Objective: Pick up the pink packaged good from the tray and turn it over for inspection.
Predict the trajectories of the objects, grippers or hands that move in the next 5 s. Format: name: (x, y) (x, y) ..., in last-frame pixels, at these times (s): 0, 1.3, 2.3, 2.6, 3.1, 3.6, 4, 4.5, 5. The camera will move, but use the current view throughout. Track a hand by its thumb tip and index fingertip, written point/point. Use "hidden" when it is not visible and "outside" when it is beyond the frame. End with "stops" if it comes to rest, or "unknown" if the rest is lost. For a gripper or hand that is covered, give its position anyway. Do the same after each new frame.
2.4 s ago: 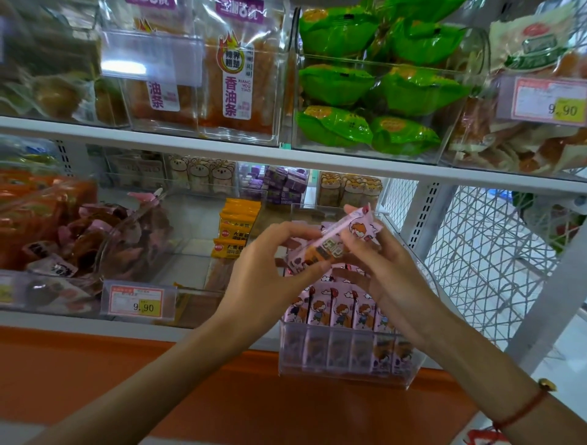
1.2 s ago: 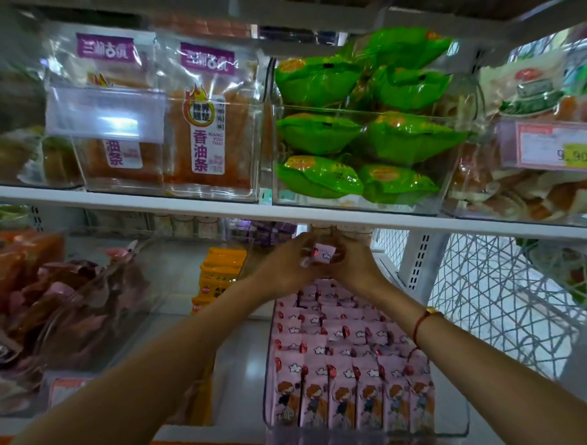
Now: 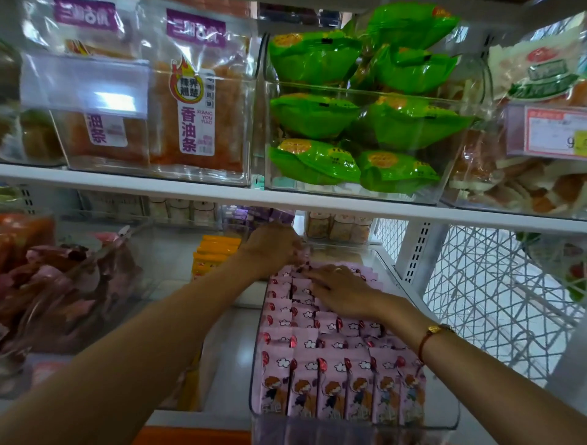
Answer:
pink cartoon snack packet: hidden (283, 283) (311, 320) (321, 322) (315, 303) (321, 324) (320, 298) (288, 304) (262, 246)
left hand: (305, 257)/(304, 248) (265, 253)/(266, 250) (328, 345)/(313, 302) (327, 337)/(328, 335) (314, 332)/(308, 293) (341, 352)/(317, 302) (320, 337)/(314, 295) (286, 297)/(277, 271) (270, 253)/(251, 234)
right hand: (310, 282)/(296, 269) (294, 313)/(298, 256) (317, 312)/(325, 299) (332, 297)/(320, 293) (329, 322)/(324, 270) (326, 308)/(331, 284) (310, 350)/(319, 272) (306, 349)/(310, 301) (317, 282)/(306, 264)

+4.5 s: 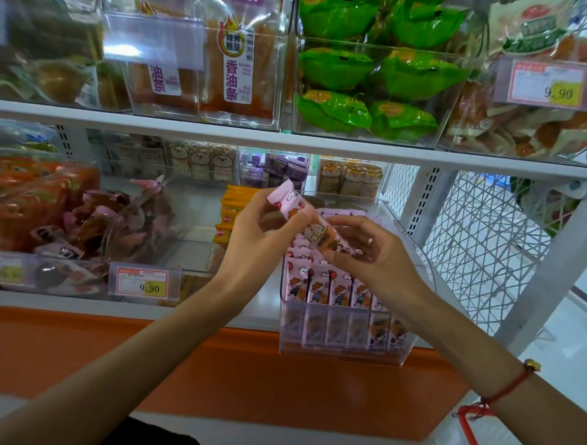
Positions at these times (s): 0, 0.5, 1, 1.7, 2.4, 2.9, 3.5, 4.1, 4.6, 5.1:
pink cartoon snack packet: (310, 221) (287, 184) (306, 197) (317, 223) hidden hidden hidden hidden hidden hidden
pink cartoon snack packet: hidden hidden hidden hidden (315, 200) (309, 222) (332, 217) (338, 217) (337, 214) (336, 226)
left hand: (310, 211)/(302, 197) (293, 190)/(278, 174) (314, 200)/(309, 181) (321, 215)/(324, 217) (306, 165)/(308, 168) (300, 188)/(303, 188) (340, 243)/(325, 210) (340, 238)/(345, 210) (329, 237)/(330, 204) (330, 243)/(337, 212)
right hand: (322, 256)/(327, 221) (330, 222)/(320, 208) (321, 227)/(313, 219) (325, 236)/(320, 222) (324, 245)/(320, 230) (320, 222)/(313, 201) (330, 229)/(328, 220) (346, 220)/(338, 207) (348, 226)/(348, 192) (343, 233)/(348, 198)

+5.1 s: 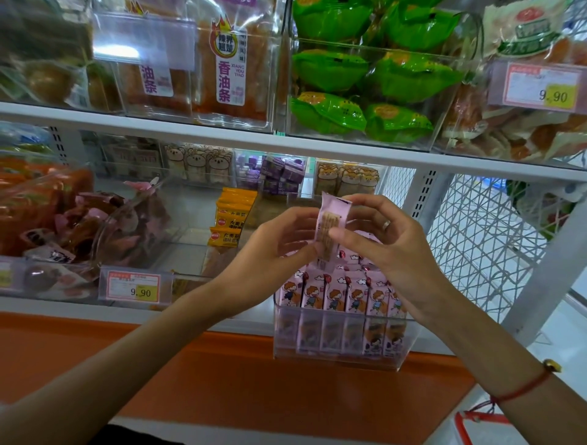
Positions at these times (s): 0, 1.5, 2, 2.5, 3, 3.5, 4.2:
pink cartoon snack packet: (330, 229) (302, 202) (277, 198) (306, 205) (312, 230) hidden hidden
left hand: (324, 247)/(331, 215) (290, 203)/(284, 182) (274, 205)/(267, 181) (306, 202)/(307, 183) (316, 230)/(318, 219) (320, 228)/(317, 225) (295, 175)/(295, 175)
right hand: (336, 237)/(342, 201) (340, 223)/(358, 201) (312, 225)/(311, 229) (315, 241)/(308, 236) (320, 241)/(313, 229) (323, 256)/(319, 233) (324, 244)/(322, 226)

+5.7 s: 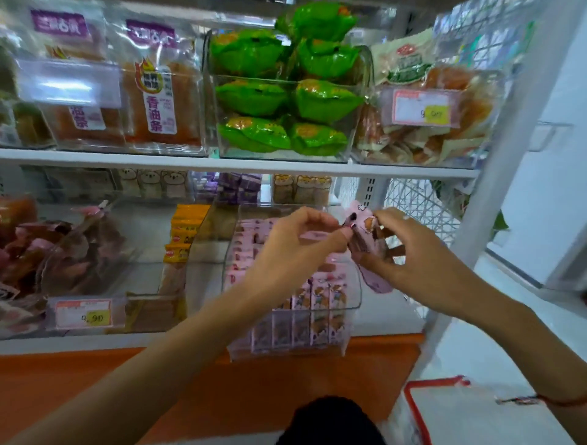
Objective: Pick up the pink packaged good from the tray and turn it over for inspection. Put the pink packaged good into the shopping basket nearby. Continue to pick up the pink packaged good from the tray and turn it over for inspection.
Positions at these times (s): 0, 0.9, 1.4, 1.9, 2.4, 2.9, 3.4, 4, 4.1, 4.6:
pink cartoon snack packet: (368, 246) outside outside hidden hidden hidden hidden hidden hidden hidden
pink cartoon snack packet: hidden hidden hidden hidden hidden (269, 222) (251, 231) (268, 230) (266, 229) (261, 233)
left hand: (347, 231)/(342, 226) outside outside (304, 298)/(295, 292) (235, 256)/(234, 250) (227, 235)/(216, 226) (247, 242)/(247, 225) (266, 257)/(261, 230) (260, 251)/(257, 224) (260, 254)/(255, 224)
right hand: (346, 251)/(344, 221) outside outside (339, 293)/(332, 292) (258, 248)/(265, 248) (279, 195)/(281, 198) (270, 203)/(262, 204) (284, 207)/(271, 220) (267, 200)/(269, 206) (264, 238)/(274, 211)

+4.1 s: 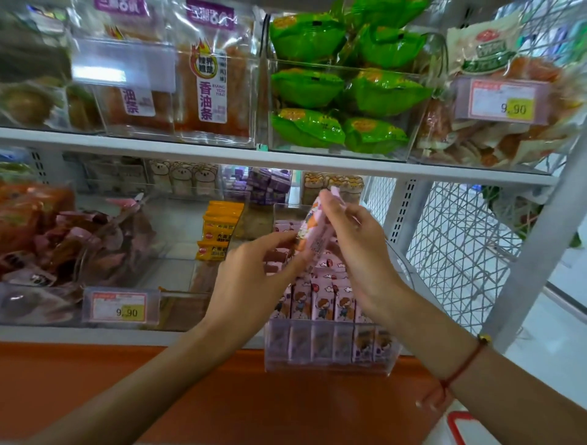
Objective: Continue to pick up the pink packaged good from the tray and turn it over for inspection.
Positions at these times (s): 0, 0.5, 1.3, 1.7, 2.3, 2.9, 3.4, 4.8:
pink cartoon snack packet: (316, 229) (310, 234) (306, 234) (286, 215) (283, 218) (284, 223) (300, 235) hidden
left hand: (309, 254)/(306, 224) (308, 257)/(303, 223) (306, 259)/(312, 229) (296, 241)/(296, 222) (264, 208)/(259, 195) (276, 207)/(275, 188) (305, 234)/(305, 217) (302, 216)/(302, 214)
right hand: (321, 197)/(317, 205) (318, 239)/(323, 211) (308, 247)/(313, 207) (293, 256)/(309, 198) (309, 229)/(306, 219) (300, 252)/(299, 250) (297, 277)/(298, 262) (304, 279)/(303, 262)

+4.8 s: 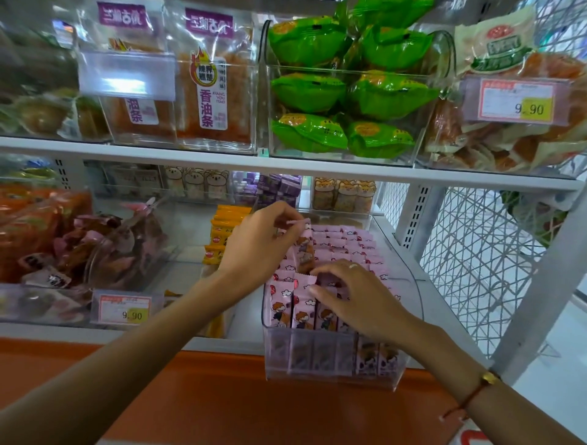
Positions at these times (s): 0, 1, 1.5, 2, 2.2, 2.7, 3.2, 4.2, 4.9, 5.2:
pink cartoon snack packet: (304, 248) (312, 218) (311, 241) (315, 242) (316, 248) (305, 244) (295, 225) (293, 228) (301, 237) (304, 250)
left hand: (303, 222)/(304, 220) (308, 253)/(295, 221) (303, 258)/(303, 217) (308, 250)/(316, 238) (309, 249)/(317, 240) (304, 256)/(315, 230) (293, 242)/(297, 224) (291, 231)/(285, 214) (302, 236)/(301, 223) (309, 250)/(312, 223)
right hand: (305, 286)/(306, 269) (310, 227)/(307, 221) (323, 233)/(320, 227) (321, 232)/(318, 224) (321, 234)/(320, 223) (308, 254)/(312, 220) (300, 255)/(319, 203) (328, 235)/(315, 234) (319, 285)/(318, 262) (319, 285)/(317, 262)

